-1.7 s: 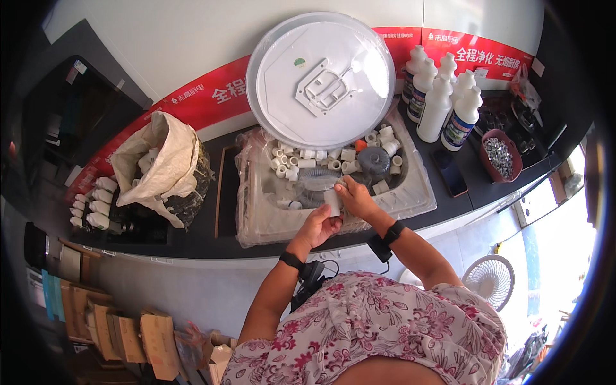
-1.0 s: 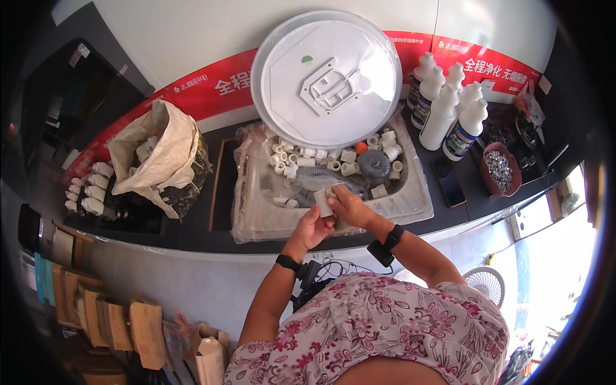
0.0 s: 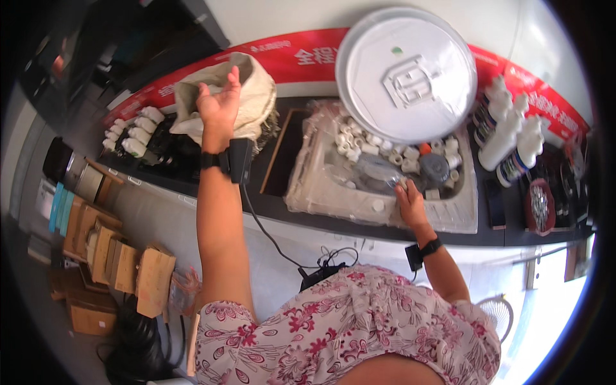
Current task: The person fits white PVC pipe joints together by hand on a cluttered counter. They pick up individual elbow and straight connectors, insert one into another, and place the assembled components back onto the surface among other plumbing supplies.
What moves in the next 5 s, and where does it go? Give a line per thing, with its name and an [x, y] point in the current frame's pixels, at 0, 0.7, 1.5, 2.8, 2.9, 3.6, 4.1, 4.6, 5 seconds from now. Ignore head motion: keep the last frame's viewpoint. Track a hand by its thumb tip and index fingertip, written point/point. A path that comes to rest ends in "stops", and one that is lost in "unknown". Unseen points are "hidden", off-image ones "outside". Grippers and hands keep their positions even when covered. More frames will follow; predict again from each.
white PVC pipe connector: [344, 148] [345, 151] [347, 153] [390, 191] [389, 191] [389, 193] [397, 197] stops
small beige rag: [400, 183] [423, 195] [423, 198] [404, 182] [398, 185] [396, 195] [403, 200] stops
left hand: [201, 81]/[228, 72] [349, 133]/[348, 137] [349, 147]/[346, 148] [388, 192]/[390, 185] [391, 194]/[395, 187] [391, 190]/[396, 189] [399, 195]/[402, 195] [395, 193]/[398, 193] [400, 199]/[400, 196]
right hand: [398, 186]/[402, 187] [419, 198]/[425, 197] [418, 202]/[425, 200] [404, 191]/[405, 179] [394, 189]/[397, 172] [395, 197]/[401, 183] [406, 188]/[409, 184] stops

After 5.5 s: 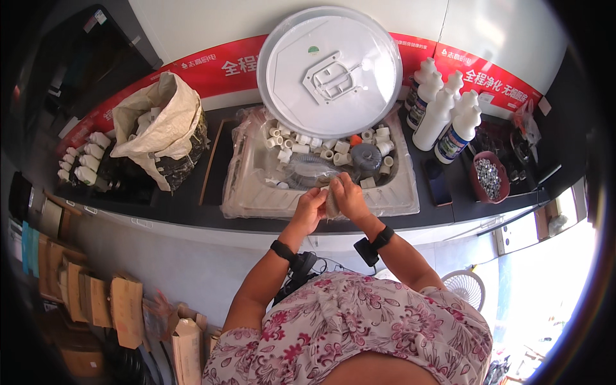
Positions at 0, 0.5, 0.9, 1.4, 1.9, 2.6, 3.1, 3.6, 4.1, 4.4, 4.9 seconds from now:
white PVC pipe connector: [324, 192] [325, 188] [334, 191] [335, 191] [327, 190] [335, 189] [328, 189] [335, 188] [326, 190] [331, 190] [338, 197]
small beige rag: [333, 195] [333, 197] [343, 196] [344, 198] [334, 197] [344, 197] [333, 197] [341, 194] [333, 187] [337, 192] [345, 197]
left hand: [325, 188]/[330, 190] [328, 192]/[331, 189] [335, 197]/[337, 185] [336, 195]/[338, 189] [329, 195]/[332, 192] [338, 194]/[337, 187] [329, 189]/[332, 186] [332, 185]/[337, 187] [323, 182]/[333, 185] [325, 183]/[336, 186] [334, 188]/[345, 193]
right hand: [334, 182]/[337, 179] [336, 180]/[338, 181] [340, 186]/[339, 186] [343, 179]/[342, 179] [336, 182]/[336, 180] [346, 182]/[346, 182] [340, 181]/[339, 181] [343, 180]/[344, 175] [332, 184]/[337, 173] [338, 184]/[339, 178] [344, 188]/[345, 187]

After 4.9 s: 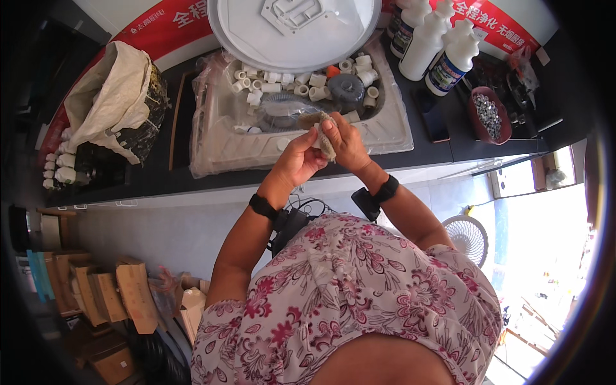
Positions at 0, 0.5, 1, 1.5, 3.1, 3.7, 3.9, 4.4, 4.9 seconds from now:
white PVC pipe connector: [317, 138] [311, 131] [319, 131] [313, 134] [308, 129] [302, 125] [300, 133] [308, 136] [300, 136]
small beige rag: [325, 138] [319, 132] [327, 128] [327, 139] [322, 122] [312, 115] [313, 125] [316, 131] [310, 135]
left hand: [310, 128]/[324, 132] [305, 121]/[320, 126] [316, 129]/[329, 132] [303, 124]/[322, 127] [299, 120]/[315, 118] [291, 117]/[308, 117] [289, 121]/[305, 121] [304, 127]/[314, 128] [296, 128]/[308, 130]
right hand: [322, 127]/[324, 126] [320, 119]/[322, 115] [327, 116]/[334, 121] [323, 130]/[323, 122] [317, 127]/[318, 116] [312, 121]/[309, 110] [307, 124]/[310, 116] [312, 125]/[316, 118] [306, 136]/[311, 127]

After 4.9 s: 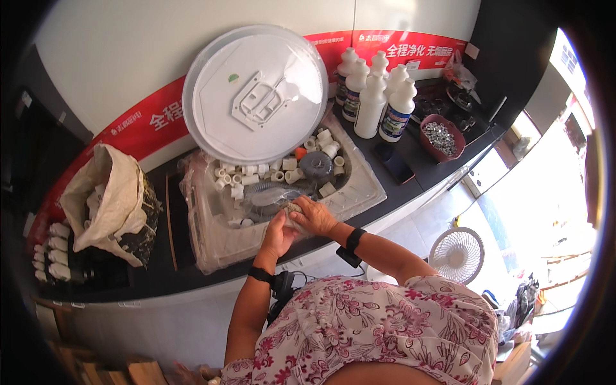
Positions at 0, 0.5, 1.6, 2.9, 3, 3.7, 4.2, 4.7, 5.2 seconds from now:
small beige rag: [295, 214] [298, 211] [294, 211] [300, 203] [299, 205] [302, 202] [301, 205] [296, 209] [298, 203]
right hand: [293, 215]/[294, 206] [298, 207]/[298, 201] [292, 209]/[293, 203] [298, 204]/[301, 202] [297, 206]/[298, 202] [299, 206]/[301, 201] [295, 213]/[299, 202] [294, 219]/[294, 201] [298, 208]/[301, 201]

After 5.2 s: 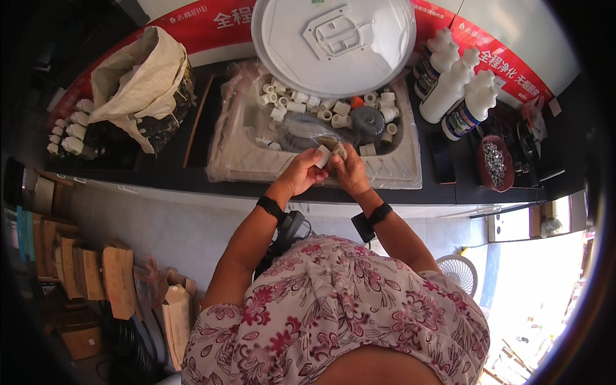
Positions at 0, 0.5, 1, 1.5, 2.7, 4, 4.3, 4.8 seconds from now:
right hand: [333, 154]/[339, 148] [331, 155]/[338, 151] [329, 158]/[336, 148] [328, 161]/[334, 147] [324, 164]/[335, 143] [335, 152]/[335, 151] stops

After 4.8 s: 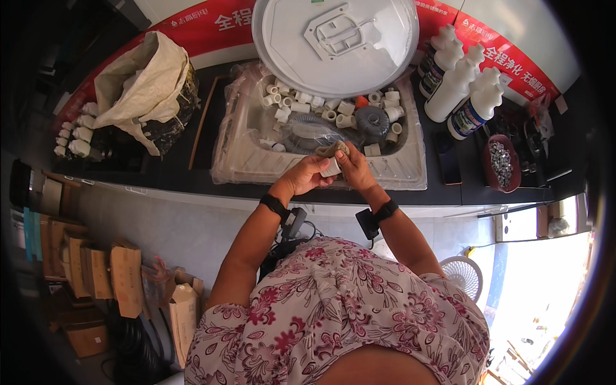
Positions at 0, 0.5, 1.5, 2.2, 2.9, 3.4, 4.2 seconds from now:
right hand: [336, 152]/[337, 152] [338, 155]/[333, 145] [336, 154]/[341, 151] [337, 155]/[342, 151] [338, 155]/[342, 148] [331, 164]/[332, 150] [328, 165]/[335, 150]

